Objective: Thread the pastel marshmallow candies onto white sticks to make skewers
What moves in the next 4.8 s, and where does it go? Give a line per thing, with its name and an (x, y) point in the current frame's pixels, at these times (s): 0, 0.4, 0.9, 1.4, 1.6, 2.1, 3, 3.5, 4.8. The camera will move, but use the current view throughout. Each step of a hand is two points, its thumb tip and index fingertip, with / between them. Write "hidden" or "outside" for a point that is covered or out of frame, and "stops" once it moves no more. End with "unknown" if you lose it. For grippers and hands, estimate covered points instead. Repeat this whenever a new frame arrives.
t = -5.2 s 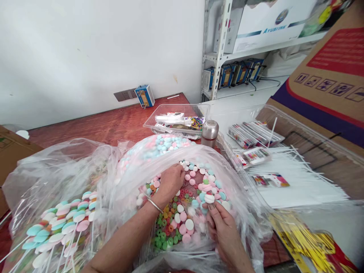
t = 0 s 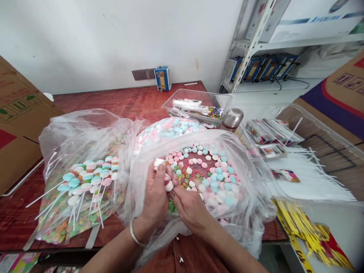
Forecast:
white and pink candy skewer: (166, 180) (83, 173) hidden hidden hidden hidden hidden hidden hidden
white stick for blue and white candy skewer: hidden hidden (208, 221) (192, 201) (189, 198) (215, 199) (214, 195) (236, 182) (255, 130)
clear plastic bag of mixed marshmallows and gummy rings: (196, 184) (196, 184) (196, 184) (196, 184) (196, 184) (196, 184) (196, 184) (195, 185) (185, 161)
left hand: (162, 163)/(165, 163) (96, 169)/(88, 167) (188, 242)/(192, 241) (183, 208)/(187, 202) (187, 196)/(189, 197) (185, 166)/(191, 167) (200, 160)/(202, 159) (191, 159)/(195, 152) (200, 192)/(204, 193)
right hand: (174, 191)/(171, 196) (193, 227)/(193, 239) (202, 220)/(196, 213) (198, 204)/(190, 202) (194, 200)/(188, 199) (218, 202)/(210, 198) (218, 197)/(211, 200) (235, 184)/(230, 182) (222, 141)/(219, 140)

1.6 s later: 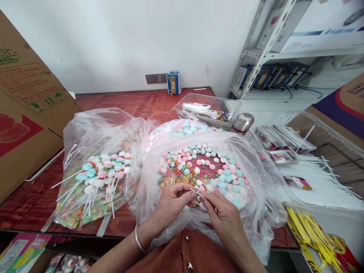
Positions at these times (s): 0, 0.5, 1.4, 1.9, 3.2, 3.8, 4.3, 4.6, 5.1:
white stick for blue and white candy skewer: (199, 194) (223, 199) (222, 196) (245, 184) (269, 130) (261, 150) (256, 162) (254, 177) (252, 196)
clear plastic bag of mixed marshmallows and gummy rings: (202, 184) (202, 184) (202, 184) (203, 184) (196, 159) (197, 175) (198, 168) (198, 184) (196, 187)
left hand: (198, 192)/(199, 194) (195, 165)/(200, 167) (208, 161)/(210, 160) (200, 160)/(204, 153) (210, 190)/(213, 192) (215, 206)/(212, 209) (212, 198)/(215, 204) (218, 220)/(219, 223) (204, 218)/(202, 223)
right hand: (203, 197)/(197, 196) (227, 202)/(218, 198) (226, 198)/(218, 200) (244, 186)/(239, 184) (237, 139)/(234, 138) (226, 201)/(225, 196) (231, 166)/(227, 161) unknown

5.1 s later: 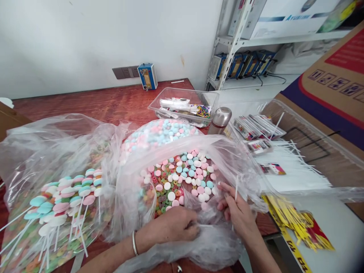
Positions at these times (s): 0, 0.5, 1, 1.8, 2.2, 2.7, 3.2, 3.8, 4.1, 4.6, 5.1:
white stick for blue and white candy skewer: (236, 193) (249, 207) (235, 196) (195, 193) (194, 191) (197, 192) (194, 210) (193, 200) (190, 197) stops
blue and white marshmallow: hidden hidden hidden (186, 174) (188, 179) (195, 189) (192, 207) (191, 196) (187, 195) stops
translucent gummy ring: hidden hidden hidden hidden hidden hidden hidden (178, 185) (178, 182) (180, 183) (183, 191)
left hand: (192, 228)/(191, 234) (201, 190)/(198, 190) (179, 176)/(184, 177) (188, 176)/(185, 170) (190, 182)/(191, 176) (168, 183)/(174, 176) (173, 218)/(171, 224) (179, 187)/(177, 185) (182, 185)/(180, 180) (181, 186)/(181, 180) (180, 192)/(185, 188)
right hand: (227, 192)/(220, 183) (247, 204)/(241, 192) (231, 201)/(227, 184) (198, 199)/(187, 197) (195, 195)/(186, 199) (197, 195)/(201, 211) (198, 215)/(197, 227) (200, 211)/(191, 202) (198, 208)/(189, 203) (198, 210)/(189, 209) (195, 209)/(191, 216)

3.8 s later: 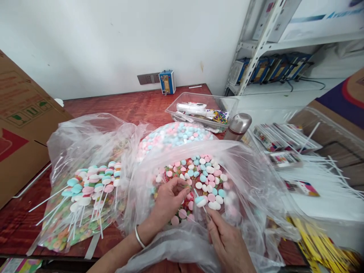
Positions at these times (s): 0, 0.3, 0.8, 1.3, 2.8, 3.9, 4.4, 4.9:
white stick for blue and white candy skewer: (202, 205) (199, 202) (201, 204) (199, 204) (217, 199) (207, 192) (206, 191) (206, 186)
blue and white marshmallow: (201, 201) (197, 199) (199, 201) (198, 200) (217, 199) (206, 191) (205, 189) (206, 185)
translucent gummy ring: (188, 187) (189, 185) (190, 186) (193, 194) (215, 195) (204, 187) (204, 186) hidden
white marshmallow: hidden hidden hidden hidden hidden (197, 173) (199, 175) (203, 178)
left hand: (189, 189)/(187, 187) (192, 188)/(191, 183) (191, 188)/(191, 183) (190, 195)/(195, 192) (190, 168)/(196, 167) (200, 176)/(198, 170) (201, 180)/(202, 175) (204, 182)/(204, 179)
right hand: (210, 218)/(200, 207) (208, 214)/(198, 207) (207, 216)/(198, 214) (204, 214)/(199, 222) (216, 200)/(208, 207) (209, 198)/(206, 209) (208, 195)/(202, 202) (206, 190)/(204, 202)

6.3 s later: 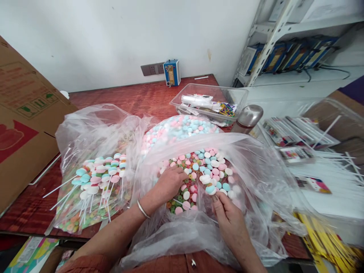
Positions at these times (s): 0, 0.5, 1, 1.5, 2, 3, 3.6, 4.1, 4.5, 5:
white stick for blue and white candy skewer: (210, 188) (201, 190) (200, 185) (203, 192) (203, 190) (220, 187) (222, 187) (223, 171) (223, 181) (217, 193)
blue and white marshmallow: (211, 190) (202, 191) (202, 186) (204, 193) (202, 192) (218, 190) (219, 189) (221, 173) (220, 183) (216, 196)
white marshmallow: (205, 180) (197, 183) (195, 179) (197, 185) (200, 183) (215, 179) (216, 178) (219, 161) (218, 172) (209, 184)
green gummy ring: hidden hidden hidden (190, 176) (199, 179) (214, 175) (215, 174) (219, 156) (216, 166) (207, 179)
blue and white marshmallow: hidden hidden hidden hidden hidden hidden hidden (210, 176) (202, 169) (202, 169)
left hand: (184, 181)/(189, 182) (182, 178)/(185, 177) (183, 175)/(186, 173) (188, 181)/(192, 179) (197, 185)/(204, 178) (191, 165)/(195, 167) (193, 168)/(199, 164) (214, 180)/(213, 175) (207, 172)/(203, 169) (202, 174)/(202, 168)
right hand: (213, 199)/(212, 206) (210, 199)/(207, 205) (210, 189)/(209, 198) (211, 197)/(208, 206) (201, 195)/(200, 204) (221, 194)/(214, 198) (222, 194)/(216, 199) (212, 178)/(211, 171) (220, 191)/(214, 193) (217, 203)/(217, 217)

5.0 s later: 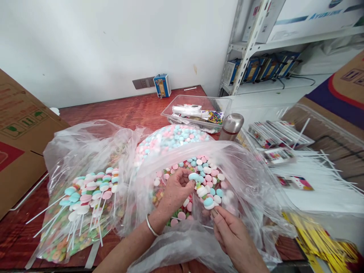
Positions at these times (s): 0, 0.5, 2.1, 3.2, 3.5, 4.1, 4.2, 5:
white stick for blue and white candy skewer: (207, 200) (203, 197) (168, 197) (71, 193) stops
thin white stick: hidden hidden hidden (204, 214) (215, 220) (215, 216) (215, 213) (208, 200)
blue and white marshmallow: (194, 177) (196, 178) (169, 184) hidden hidden hidden hidden hidden
white marshmallow: hidden hidden hidden (183, 226) (185, 223) (188, 218) (190, 219) (192, 197)
left hand: (195, 182)/(194, 176) (196, 183)/(196, 177) (169, 183)/(177, 182) (179, 224)/(178, 231) (186, 204)/(191, 203) (184, 217)/(192, 217) (186, 219)/(193, 216) (195, 199)/(195, 193)
right hand: (210, 211)/(212, 226) (202, 208)/(199, 215) unknown

